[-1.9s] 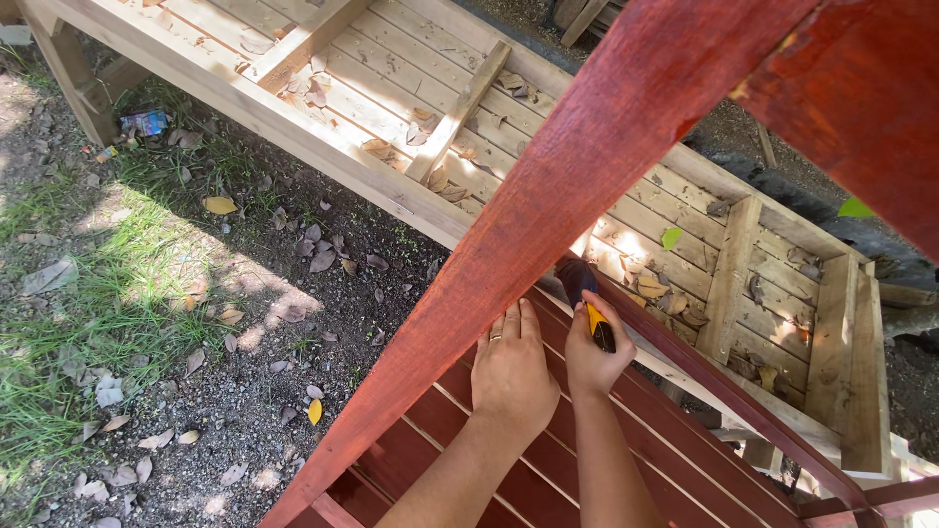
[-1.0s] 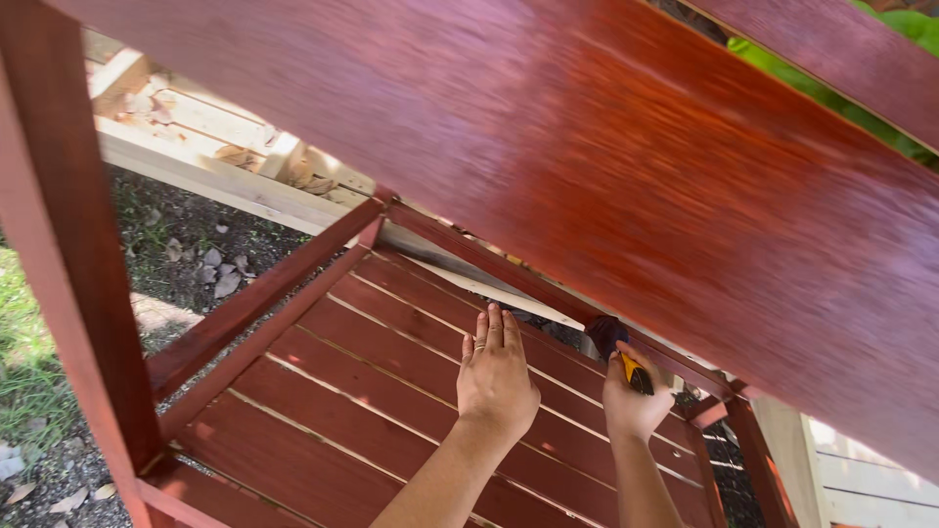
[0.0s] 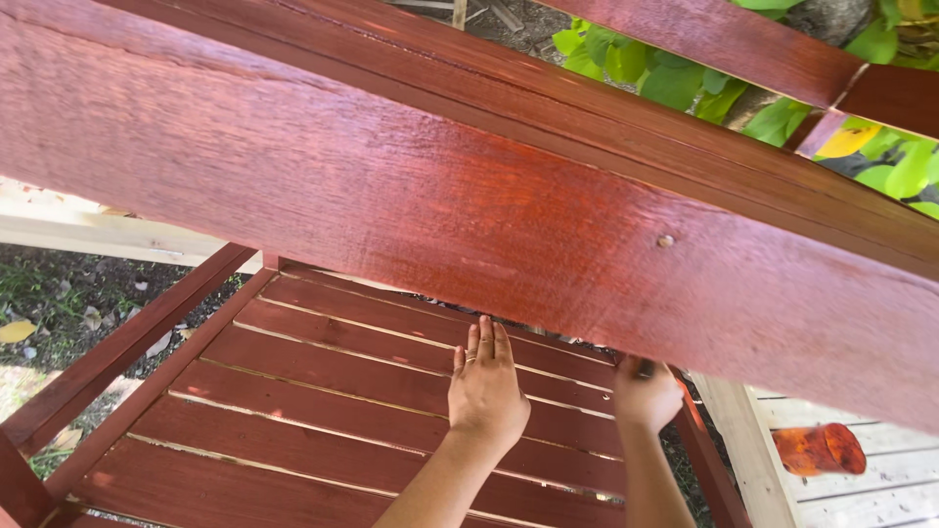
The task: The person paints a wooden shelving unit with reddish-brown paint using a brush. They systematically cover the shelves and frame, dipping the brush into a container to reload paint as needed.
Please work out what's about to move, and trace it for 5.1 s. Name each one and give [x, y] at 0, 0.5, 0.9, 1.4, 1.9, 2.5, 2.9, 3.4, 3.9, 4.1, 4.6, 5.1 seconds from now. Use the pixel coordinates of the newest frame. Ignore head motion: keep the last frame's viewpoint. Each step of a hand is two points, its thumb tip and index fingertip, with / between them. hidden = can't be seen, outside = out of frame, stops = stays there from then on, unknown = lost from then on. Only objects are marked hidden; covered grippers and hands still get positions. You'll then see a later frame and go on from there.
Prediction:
paintbrush with yellow and black handle: [641, 367] [633, 480] outside outside outside outside outside [922, 501] [803, 462] [795, 464] [777, 461] [830, 476]
left hand: [505, 381]/[490, 319] [511, 452]/[517, 373] outside/[536, 483] outside outside outside outside [843, 506]/[826, 444] [776, 486]/[754, 436] [772, 485]/[748, 435] [770, 489]/[741, 442] [779, 487]/[751, 443]
right hand: [631, 348]/[643, 350] [624, 476]/[637, 463] outside outside outside outside outside [935, 503]/[926, 494] [803, 455]/[802, 456] [796, 458]/[796, 459] [776, 456]/[779, 456] [836, 487]/[831, 473]

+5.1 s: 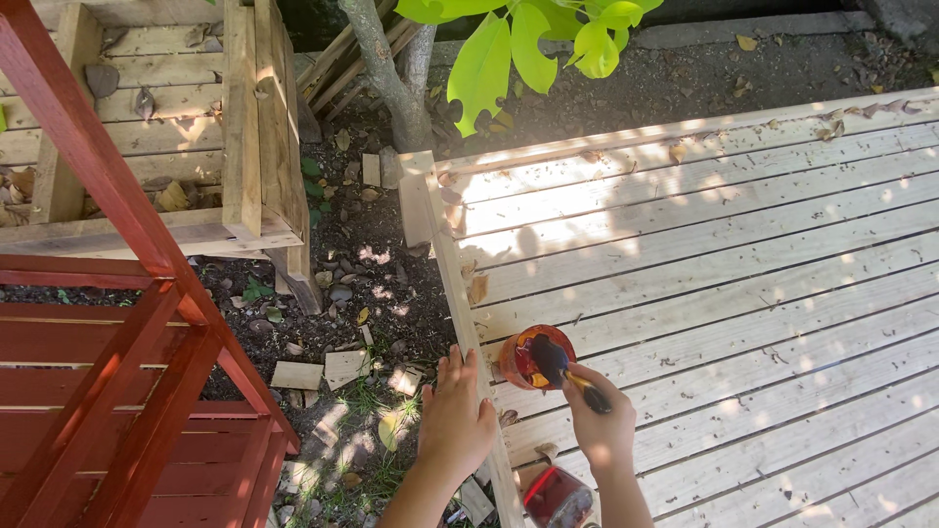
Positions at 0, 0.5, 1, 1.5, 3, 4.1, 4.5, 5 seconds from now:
paintbrush with yellow and black handle: [566, 373] [547, 389] [551, 387] [569, 385] outside outside outside outside
left hand: [483, 404]/[465, 354] [530, 392]/[510, 332] [531, 392]/[516, 330] [539, 390]/[515, 329] outside outside outside outside
right hand: [568, 385]/[572, 368] [557, 424]/[544, 395] [556, 421]/[544, 390] [569, 407]/[569, 385] outside outside outside outside

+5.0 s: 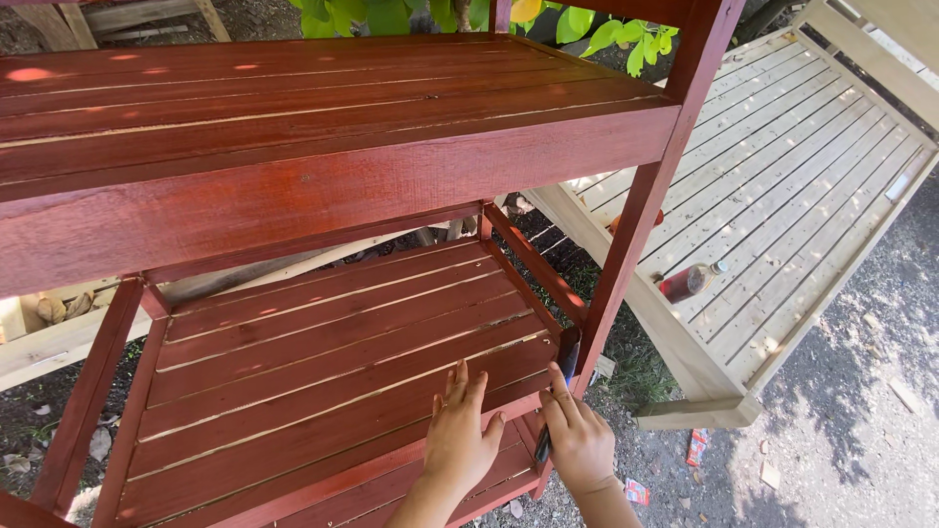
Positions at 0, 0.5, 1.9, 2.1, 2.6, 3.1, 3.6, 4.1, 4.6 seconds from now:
paintbrush with yellow and black handle: [560, 384] [554, 369] [555, 363] [557, 351] [557, 354] [574, 370] [569, 358] [527, 297] [552, 336]
left hand: [501, 415]/[480, 372] [490, 400]/[470, 359] [482, 402]/[459, 362] [484, 401]/[459, 360] [499, 378]/[477, 338] [503, 371]/[477, 333] [505, 368]/[479, 332] [486, 328]/[463, 293] [486, 321]/[460, 287]
right hand: [545, 410]/[549, 394] [541, 396]/[541, 384] [543, 396]/[543, 371] [543, 378]/[546, 360] [546, 384]/[550, 376] [567, 405]/[565, 386] [557, 380]/[558, 365] [519, 323]/[515, 308] [539, 359]/[545, 350]

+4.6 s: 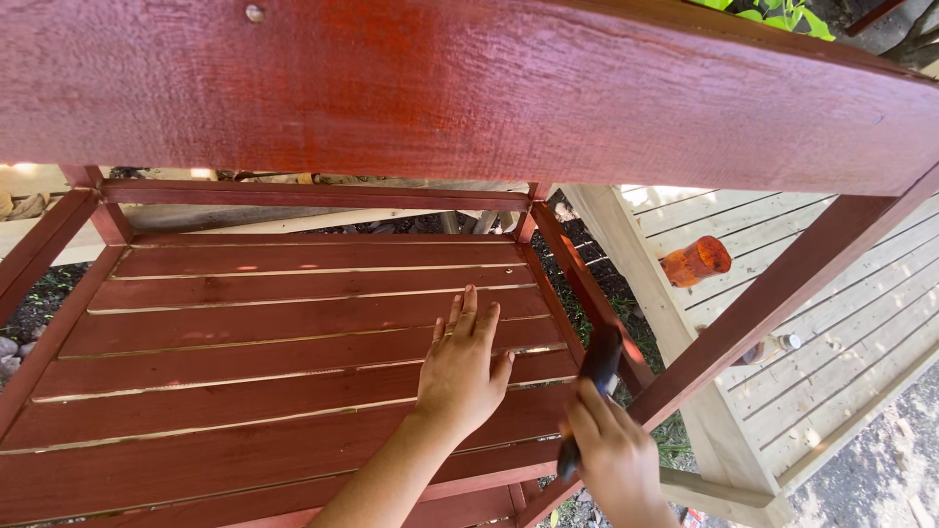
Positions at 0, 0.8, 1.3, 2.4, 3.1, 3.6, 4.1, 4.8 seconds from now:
paintbrush with yellow and black handle: [590, 392] [599, 410] [585, 368] [509, 223] [514, 225] [521, 232] [527, 248] [537, 278]
left hand: [511, 352]/[488, 301] [506, 339]/[483, 289] [504, 335]/[479, 286] [486, 290]/[460, 249] [469, 292]/[443, 253] [462, 293]/[434, 253] [458, 295]/[430, 254] [473, 300]/[444, 262]
right hand: [567, 416]/[577, 407] [576, 438]/[583, 424] [567, 406]/[572, 392] [494, 243]/[497, 233] [507, 244]/[506, 236] [509, 257]/[511, 245] [518, 269]/[511, 259] [523, 279]/[528, 270]

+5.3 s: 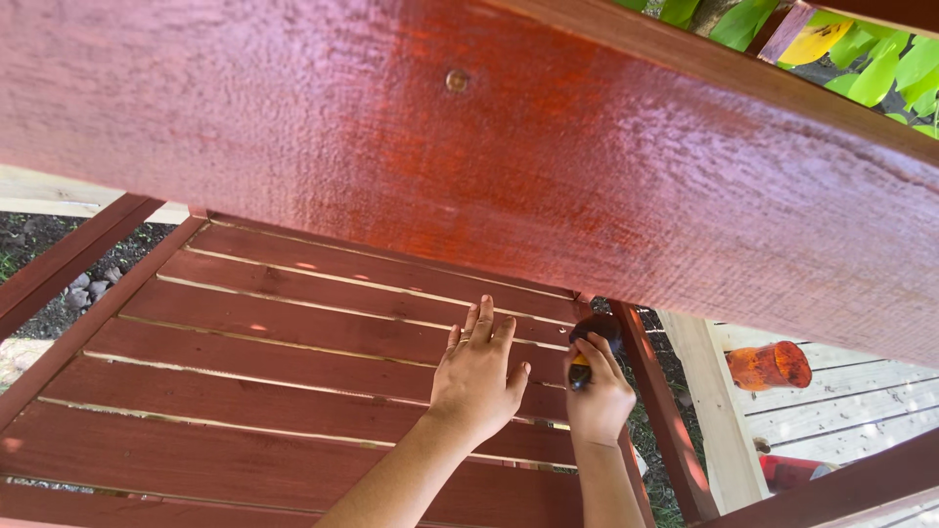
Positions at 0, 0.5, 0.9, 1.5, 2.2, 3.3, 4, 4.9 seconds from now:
paintbrush with yellow and black handle: [587, 352] [604, 347] [603, 352] [577, 342] [575, 311] [583, 329] stops
left hand: [525, 365]/[505, 313] [530, 368]/[509, 316] [542, 373]/[523, 318] [522, 360]/[503, 310] [516, 362]/[496, 315] unknown
right hand: [573, 350]/[580, 344] [593, 341]/[601, 335] [586, 356]/[592, 346] [553, 356]/[573, 330] [574, 328]/[584, 299] [561, 317]/[573, 316] [568, 309]/[571, 305] [566, 313]/[568, 308]

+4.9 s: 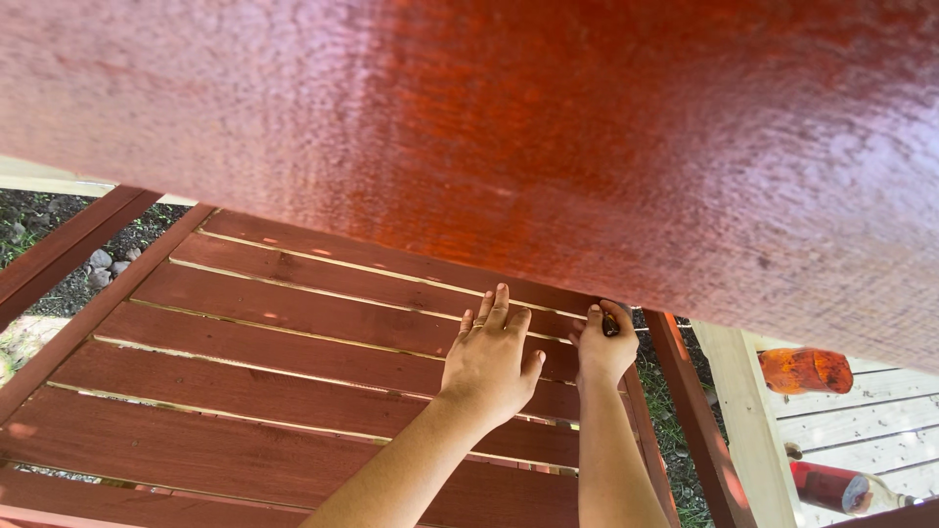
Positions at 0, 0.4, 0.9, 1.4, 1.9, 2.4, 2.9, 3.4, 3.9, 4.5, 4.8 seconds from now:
paintbrush with yellow and black handle: [610, 321] [608, 326] [608, 332] [598, 336] outside outside [819, 508] [873, 376] [641, 345] [620, 324] [602, 315]
left hand: [539, 354]/[518, 307] [540, 358]/[521, 312] [542, 360]/[522, 314] [547, 375]/[528, 322] [543, 492]/[529, 411] outside/[712, 511] outside/[737, 482] [746, 458]/[706, 390] [667, 432]/[624, 377] [662, 411]/[611, 372] [652, 420]/[602, 383]
right hand: [593, 308]/[595, 302] [590, 311]/[592, 306] [593, 312]/[604, 305] [577, 345]/[580, 327] outside outside [844, 518]/[826, 494] [875, 384]/[863, 356] [661, 375]/[635, 358] [636, 345]/[613, 331] [616, 334]/[597, 319]

